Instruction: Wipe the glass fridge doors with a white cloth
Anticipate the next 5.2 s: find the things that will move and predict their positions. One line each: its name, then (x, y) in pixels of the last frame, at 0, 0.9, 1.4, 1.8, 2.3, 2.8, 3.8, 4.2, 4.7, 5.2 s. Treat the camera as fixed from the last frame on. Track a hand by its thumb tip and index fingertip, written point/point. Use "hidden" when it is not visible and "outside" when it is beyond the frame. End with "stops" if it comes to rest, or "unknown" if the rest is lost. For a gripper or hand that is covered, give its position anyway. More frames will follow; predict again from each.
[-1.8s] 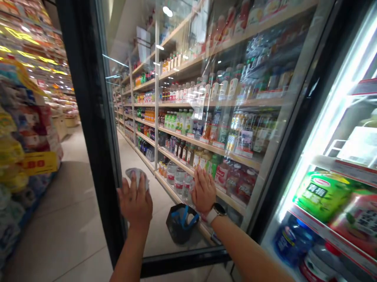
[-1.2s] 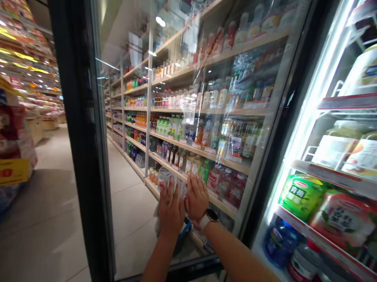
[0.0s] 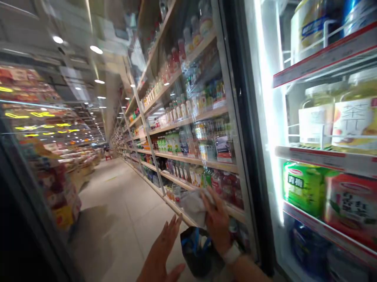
white cloth: (195, 205) (231, 180) (219, 202) (225, 184) (237, 187) (209, 212) (233, 195) (219, 201) (241, 191) (204, 217)
glass fridge door: (150, 118) (152, 118) (159, 126) (161, 130) (164, 130) (165, 132) (164, 129) (169, 133) (170, 133) (170, 137)
left hand: (181, 260)/(177, 226) (198, 214)/(197, 196) (197, 209)/(195, 192) (196, 207)/(195, 191) (195, 208)/(195, 192) (195, 209)/(195, 194) (198, 215)/(195, 202) stops
right hand: (212, 207)/(202, 194) (231, 186)/(234, 171) (221, 211)/(216, 199) (219, 197)/(224, 182) (231, 201)/(232, 186) (207, 224)/(199, 214) (228, 207)/(227, 195) (213, 214)/(216, 201) (233, 204)/(238, 191) (203, 232)/(197, 220)

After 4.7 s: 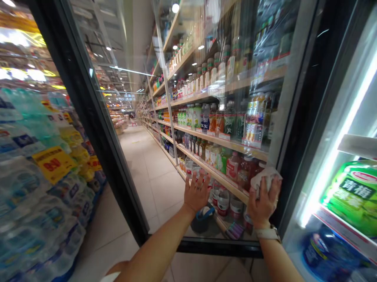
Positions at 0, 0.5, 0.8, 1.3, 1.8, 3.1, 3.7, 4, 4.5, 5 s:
white cloth: (265, 178) (215, 191) (254, 175) (221, 189) (267, 174) (217, 186) (266, 172) (195, 202) (189, 129) (165, 188)
glass fridge door: (194, 98) (194, 102) (195, 101) (196, 103) (193, 103) (190, 103) (194, 103) (180, 95) (169, 76) (154, 79)
left hand: (209, 188)/(210, 175) (209, 190)/(209, 176) (209, 188)/(210, 175) (209, 189)/(210, 176) (208, 189)/(210, 176) (209, 192)/(211, 177) (187, 188)/(189, 174) (186, 189)/(188, 174) (166, 183)/(167, 168) (141, 176)/(125, 157)
right hand: (250, 188)/(261, 177) (210, 203)/(207, 191) (245, 190)/(250, 176) (218, 198)/(216, 187) (256, 187)/(263, 174) (216, 200)/(211, 187) (255, 183)/(263, 168) (201, 210)/(190, 203) (197, 146)/(183, 133) (173, 192)/(159, 193)

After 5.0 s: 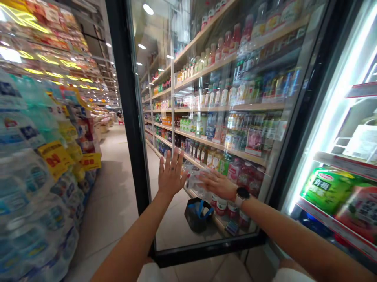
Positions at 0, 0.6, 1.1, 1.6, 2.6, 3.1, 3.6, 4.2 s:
white cloth: (200, 180) (197, 181) (196, 151) (190, 168) (176, 226) hidden hidden hidden
glass fridge door: (212, 102) (218, 99) (219, 103) (207, 99) hidden hidden hidden outside
left hand: (186, 170)/(182, 154) (185, 170)/(181, 153) (184, 164)/(179, 149) (185, 159)/(181, 144) unknown
right hand: (207, 184)/(196, 184) (203, 186)/(191, 184) (202, 161)/(192, 156) (194, 174)/(188, 171) (175, 250)/(175, 225) unknown

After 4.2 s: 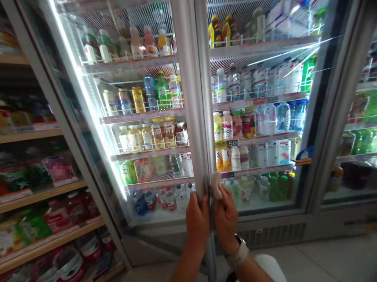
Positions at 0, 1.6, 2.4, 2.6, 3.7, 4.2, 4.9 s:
white cloth: (216, 186) hidden (166, 223) (159, 212) (182, 170) (160, 187) (159, 190)
glass fridge door: (138, 106) (159, 116) stops

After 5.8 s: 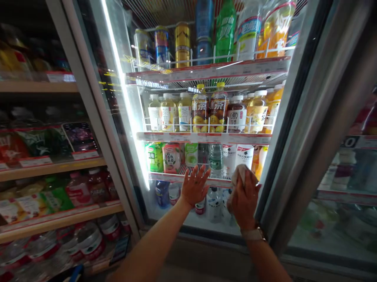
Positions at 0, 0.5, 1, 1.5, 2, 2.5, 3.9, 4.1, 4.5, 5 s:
white cloth: (239, 179) (211, 185) (251, 175) (235, 179) (212, 185) (267, 179) (211, 184) (240, 177) (249, 179) (221, 179)
right hand: (237, 189)/(238, 175) (211, 195)/(205, 183) (237, 185)/(247, 172) (232, 190)/(231, 176) (213, 195)/(211, 182) (256, 189)/(264, 176) (212, 196)/(205, 184) (236, 190)/(235, 176) (238, 188)/(248, 176) (223, 191)/(219, 178)

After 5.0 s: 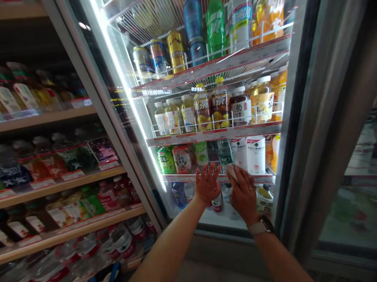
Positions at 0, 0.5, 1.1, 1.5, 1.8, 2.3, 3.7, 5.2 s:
white cloth: (233, 174) (255, 171) (279, 169) (232, 176) (222, 178) (270, 167) (229, 176) (247, 173)
right hand: (236, 186)/(230, 173) (240, 181)/(250, 168) (268, 183)/(271, 167) (230, 187)/(229, 175) (228, 189)/(219, 177) (260, 180)/(265, 166) (234, 189)/(227, 176) (242, 187)/(242, 172)

